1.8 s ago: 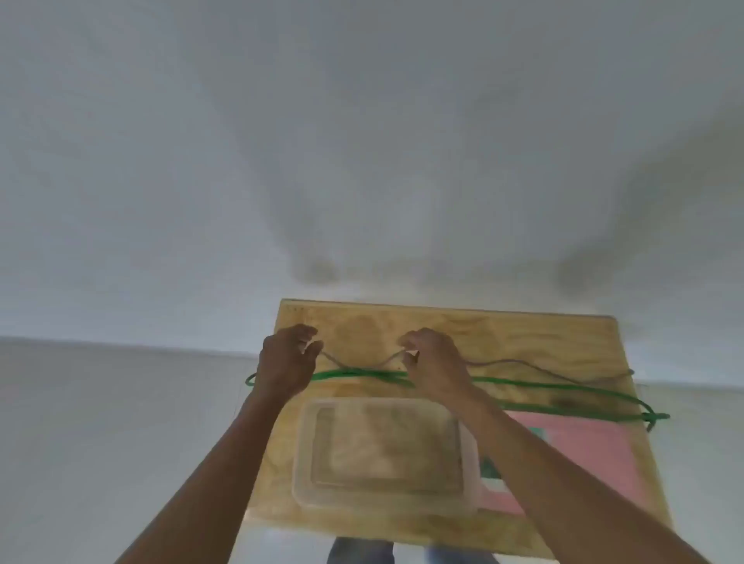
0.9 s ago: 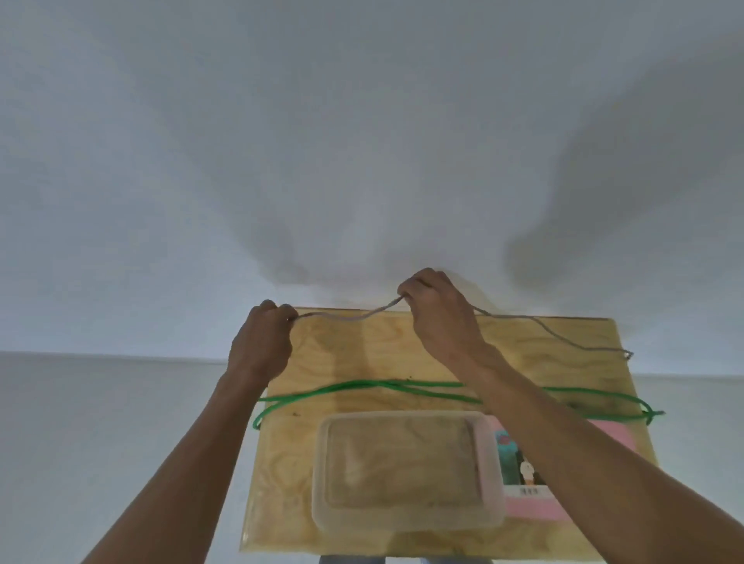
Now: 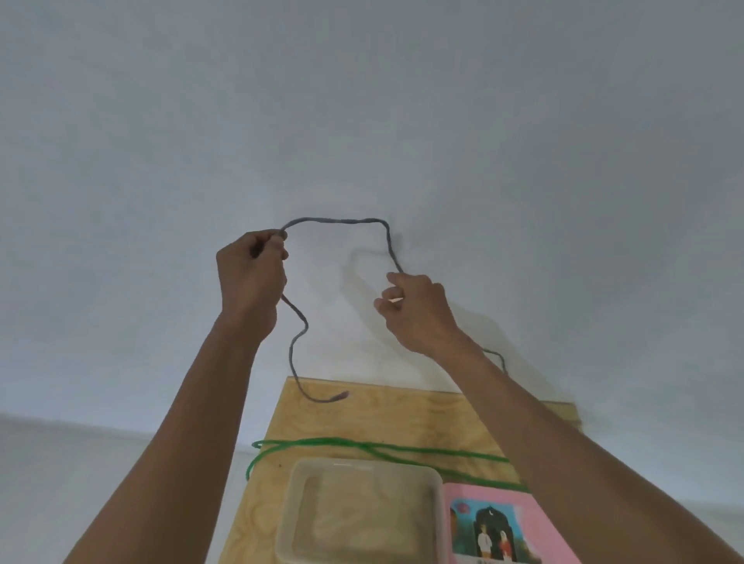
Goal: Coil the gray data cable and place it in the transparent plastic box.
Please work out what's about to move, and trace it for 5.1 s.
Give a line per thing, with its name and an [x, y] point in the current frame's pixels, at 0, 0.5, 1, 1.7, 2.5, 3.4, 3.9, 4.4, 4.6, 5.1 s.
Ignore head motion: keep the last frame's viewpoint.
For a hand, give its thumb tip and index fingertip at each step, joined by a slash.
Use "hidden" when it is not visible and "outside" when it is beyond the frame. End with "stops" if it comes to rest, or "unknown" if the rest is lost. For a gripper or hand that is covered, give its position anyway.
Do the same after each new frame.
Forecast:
gray data cable: [392, 255] [323, 231] [276, 378] [289, 362] [417, 297] [327, 228] [346, 268] [343, 232] [326, 221] [358, 262]
left hand: [274, 241]/[286, 237] [224, 218]/[217, 208] [150, 233]/[164, 249] [252, 232]/[291, 244] [310, 226]/[337, 263] [322, 174]/[349, 180] [347, 208]/[371, 278] [344, 178]/[358, 207] [338, 181]/[346, 216] [358, 195]/[375, 263]
right hand: [376, 302]/[385, 279] [274, 398]/[268, 400] [229, 278]/[227, 286] [256, 256]/[246, 249] [309, 244]/[303, 238] [333, 269]/[318, 275] [351, 228]/[361, 206] [341, 273]/[332, 294] [337, 279]/[340, 292] [357, 207]/[367, 207]

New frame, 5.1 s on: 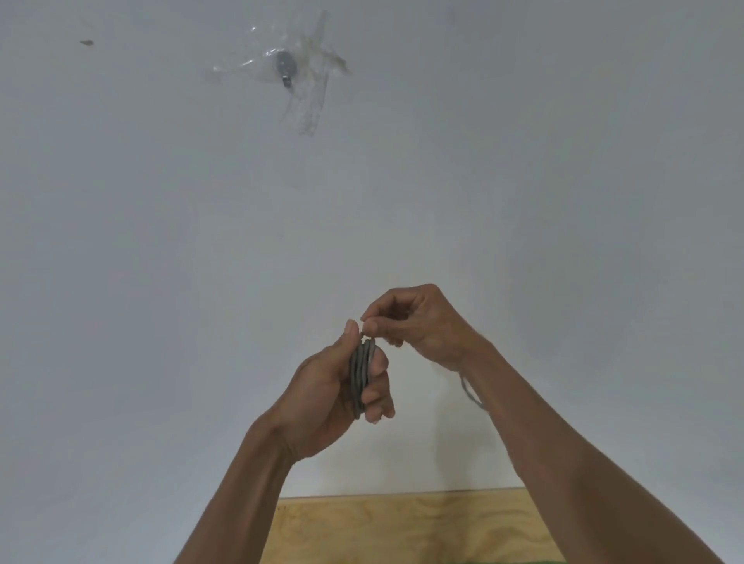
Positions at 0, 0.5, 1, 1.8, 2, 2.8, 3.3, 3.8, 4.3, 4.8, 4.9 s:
gray data cable: [360, 373] [362, 327] [347, 326] [362, 330] [350, 315] [352, 351] [371, 331] [337, 322] [362, 357] [365, 336] [365, 331]
left hand: [361, 319]/[380, 376] [361, 283]/[374, 312] [357, 298]/[363, 342] [372, 298]/[388, 322] [361, 283]/[373, 307] [342, 288]/[376, 355] [343, 266]/[401, 327] [321, 271]/[366, 314] [348, 293]/[389, 362] [327, 279]/[401, 339] [327, 278]/[400, 329]
right hand: [357, 326]/[363, 324] [360, 348]/[370, 386] [371, 360]/[356, 353] [365, 360]/[362, 384] [353, 368]/[343, 360] [362, 317]/[365, 310] [370, 355]/[368, 365] [355, 371]/[345, 373] [364, 312]/[365, 302] [381, 367]/[371, 377] [367, 370]/[367, 392]

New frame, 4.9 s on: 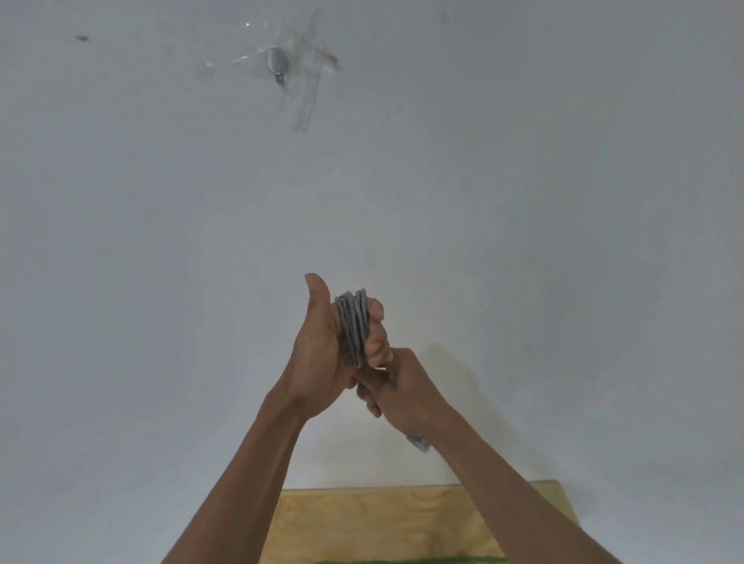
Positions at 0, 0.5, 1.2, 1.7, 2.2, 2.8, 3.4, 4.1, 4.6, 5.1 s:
gray data cable: [353, 326] [346, 354] [341, 372] [341, 358] [348, 354] [327, 333] [331, 337] [340, 344] [345, 357] [346, 364]
left hand: [315, 273]/[387, 323] [332, 292]/[381, 366] [318, 291]/[369, 387] [299, 275]/[372, 351] [282, 299]/[346, 337] [271, 303]/[301, 337] [284, 303]/[304, 351] [293, 318]/[314, 359] [303, 319]/[314, 362] [308, 324]/[320, 362]
right hand: [356, 364]/[355, 385] [348, 376]/[362, 356] [327, 355]/[352, 336] [328, 330]/[343, 323] [327, 314]/[343, 314] [334, 330]/[335, 355] [329, 326]/[345, 314] [340, 335]/[350, 343] [337, 361]/[343, 346] [344, 363]/[344, 346]

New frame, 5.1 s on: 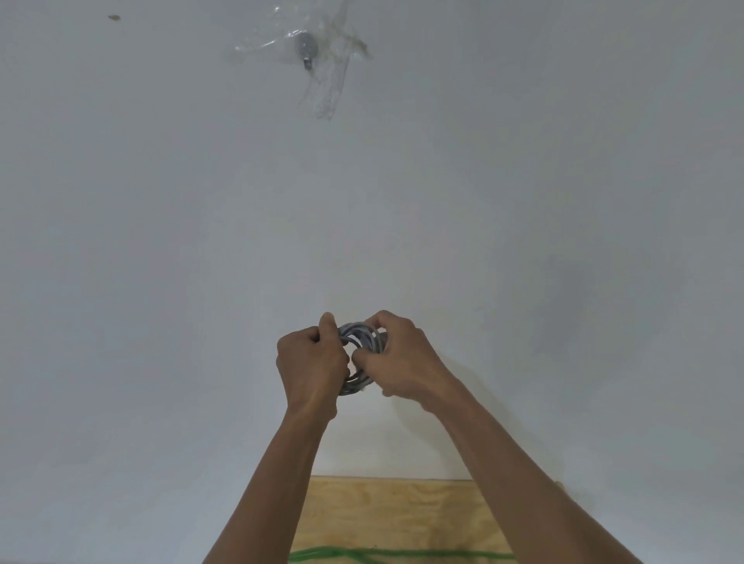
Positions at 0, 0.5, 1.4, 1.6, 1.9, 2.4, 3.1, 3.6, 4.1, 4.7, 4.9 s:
gray data cable: [359, 355] [354, 356] [367, 363] [364, 361] [354, 394] [333, 453] outside outside outside outside outside
left hand: [323, 314]/[334, 352] [322, 314]/[340, 347] [334, 317]/[336, 363] [338, 312]/[344, 361] [317, 354]/[325, 395] [288, 431]/[314, 468] [266, 535]/[277, 557] outside outside/[287, 561] stops
right hand: [357, 354]/[359, 337] [347, 355]/[350, 338] [368, 344]/[357, 337] [368, 339]/[356, 330] [353, 379]/[352, 356] [337, 447]/[339, 426] outside/[337, 545] outside outside outside outside

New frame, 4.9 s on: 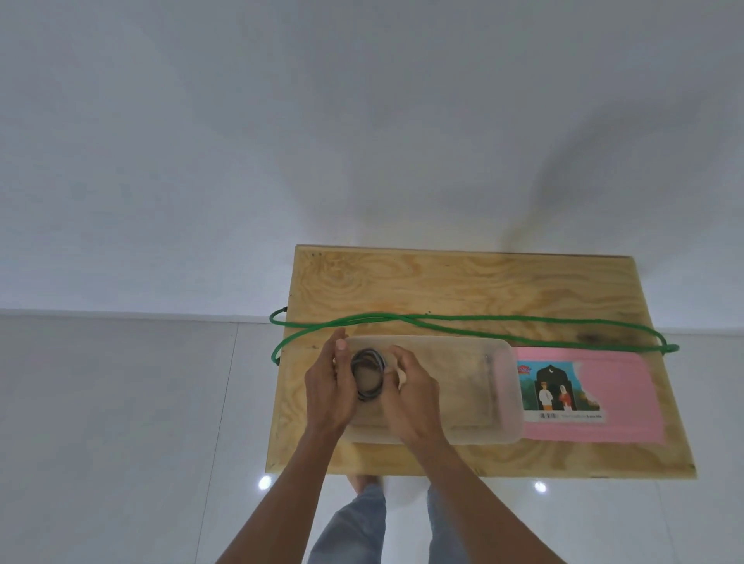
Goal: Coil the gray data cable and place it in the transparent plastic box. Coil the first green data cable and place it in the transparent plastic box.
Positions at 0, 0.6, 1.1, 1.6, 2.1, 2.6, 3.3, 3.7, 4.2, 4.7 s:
green data cable: [467, 333] [467, 333] [483, 343] [493, 322] [505, 314] [486, 290] outside outside [564, 47] [540, 118]
left hand: [337, 340]/[340, 328] [332, 307]/[333, 297] [351, 311]/[356, 311] [347, 296]/[347, 300] [331, 295]/[330, 304] [296, 240]/[305, 250] outside/[385, 75] [390, 64]/[428, 140] outside outside
right hand: [391, 367]/[389, 344] [425, 306]/[415, 301] [427, 313]/[414, 310] [422, 300]/[413, 289] [407, 289]/[411, 286] [390, 250]/[390, 257] outside outside [547, 139]/[533, 143] outside

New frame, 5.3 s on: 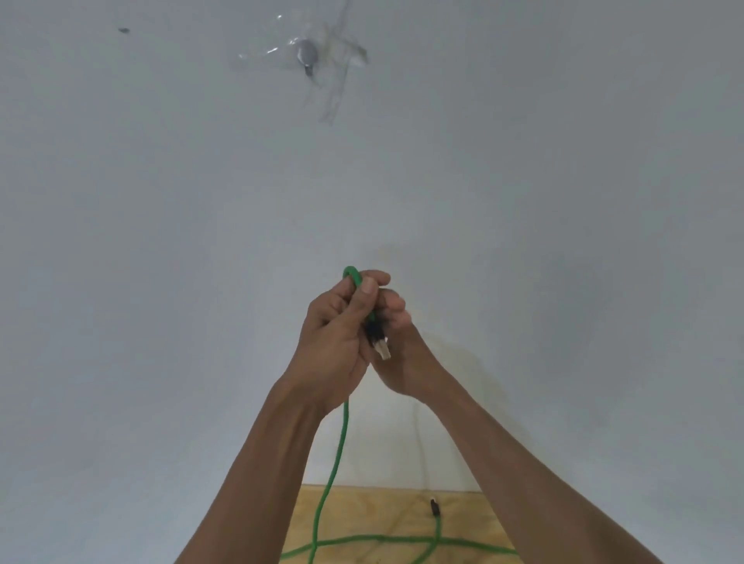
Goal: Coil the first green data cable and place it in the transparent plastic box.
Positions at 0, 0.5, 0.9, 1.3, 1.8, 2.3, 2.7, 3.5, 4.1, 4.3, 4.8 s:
green data cable: [344, 426] [419, 395] [408, 277] [435, 289] [410, 311] [404, 301] [406, 294] [401, 311] [422, 304] [399, 288] [381, 317]
left hand: [370, 281]/[391, 282] [363, 245]/[372, 250] [373, 263]/[374, 300] [400, 274]/[417, 311] [429, 253]/[446, 268] [410, 245]/[433, 261] [423, 244]/[441, 254] [403, 274]/[423, 322] [442, 267]/[469, 290] [412, 241]/[432, 250] [381, 272]/[396, 312]
right hand: [354, 337]/[353, 337] [365, 323]/[358, 322] [378, 292]/[377, 279] [397, 266]/[395, 263] [401, 303]/[399, 321] [399, 307]/[389, 316] [398, 309]/[402, 340] [407, 290]/[417, 273] [415, 286]/[409, 300] [397, 318]/[382, 319] [390, 326]/[378, 321]

